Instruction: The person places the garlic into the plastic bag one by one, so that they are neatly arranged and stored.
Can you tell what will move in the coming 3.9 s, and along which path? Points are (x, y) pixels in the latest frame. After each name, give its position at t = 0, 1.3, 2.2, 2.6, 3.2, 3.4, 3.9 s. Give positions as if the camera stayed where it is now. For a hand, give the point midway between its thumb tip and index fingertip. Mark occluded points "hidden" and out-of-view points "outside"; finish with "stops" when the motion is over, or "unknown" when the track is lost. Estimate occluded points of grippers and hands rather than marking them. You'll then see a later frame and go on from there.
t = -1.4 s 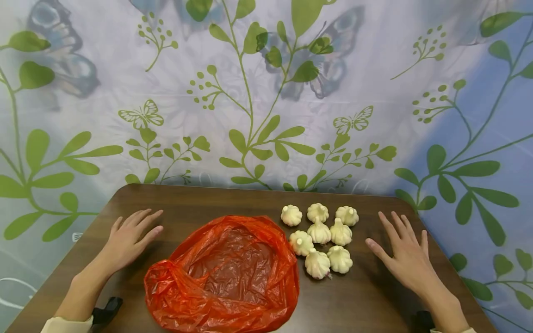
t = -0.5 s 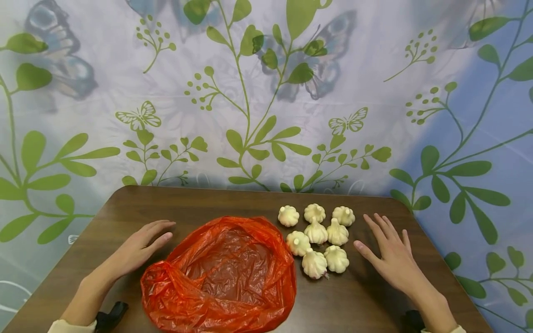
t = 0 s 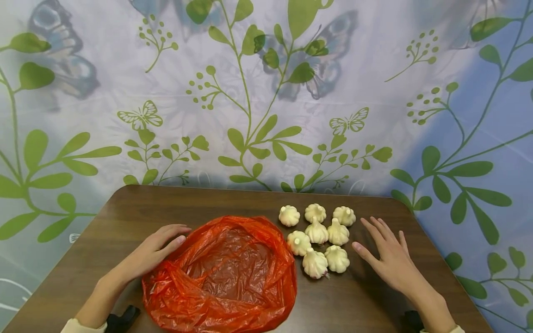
left hand: (190, 236) (183, 253) stops

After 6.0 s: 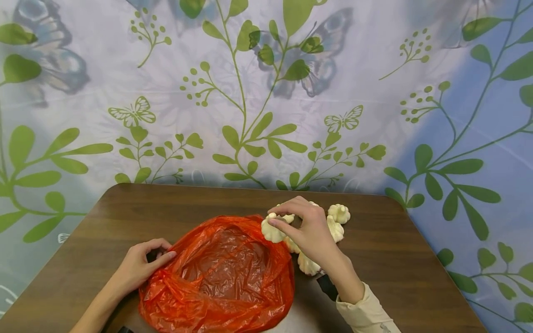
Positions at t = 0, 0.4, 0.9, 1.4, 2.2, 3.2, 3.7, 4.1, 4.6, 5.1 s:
white garlic bulb: (274, 228) (265, 230) (231, 235) (215, 242) (188, 271) stops
right hand: (273, 219) (262, 220) (227, 226) (209, 233) (180, 263) (192, 252) (212, 242) (237, 233) (263, 229) (284, 225)

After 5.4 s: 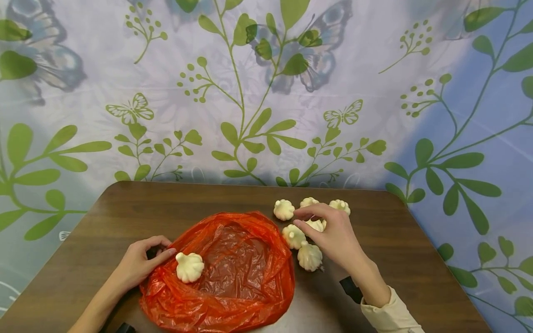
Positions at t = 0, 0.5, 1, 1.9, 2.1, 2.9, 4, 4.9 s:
white garlic bulb: (310, 256) (310, 256) (309, 257) (313, 252) (313, 250) (306, 246) (281, 248) (247, 256)
right hand: (298, 221) (307, 235) (306, 244) (311, 241) (311, 239) (305, 235) (279, 239) (243, 246)

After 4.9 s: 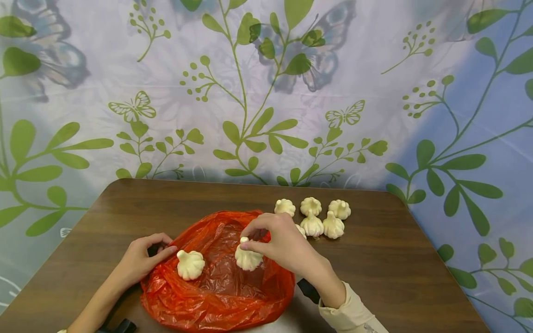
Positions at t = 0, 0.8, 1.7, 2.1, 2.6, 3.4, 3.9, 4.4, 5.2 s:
white garlic bulb: (248, 255) (221, 277) (211, 286) stops
white garlic bulb: (301, 232) (301, 232) (301, 232) (301, 232) (301, 232) (301, 232) (301, 232) (301, 232) (295, 242)
right hand: (244, 245) (213, 270) (203, 281) (205, 279) (219, 264) (279, 226) (293, 220) (302, 226) (293, 237)

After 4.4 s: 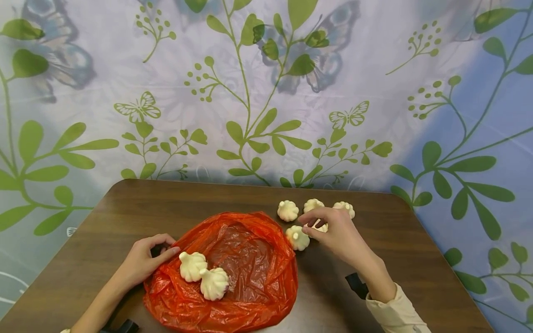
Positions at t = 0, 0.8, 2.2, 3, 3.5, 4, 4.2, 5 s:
white garlic bulb: (297, 238) (298, 241) (313, 229) (313, 225) (303, 229) (292, 237) (289, 239) (278, 250)
right hand: (305, 227) (296, 238) (317, 220) (319, 215) (308, 220) (295, 227) (293, 229) (279, 242)

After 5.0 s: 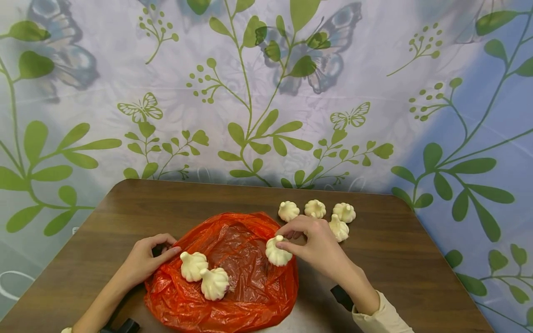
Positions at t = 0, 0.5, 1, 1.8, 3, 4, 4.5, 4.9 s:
white garlic bulb: (279, 251) (272, 258) (265, 267) (243, 294) stops
right hand: (279, 243) (272, 250) (264, 259) (240, 288) (249, 267) (292, 222) (308, 214) (328, 211)

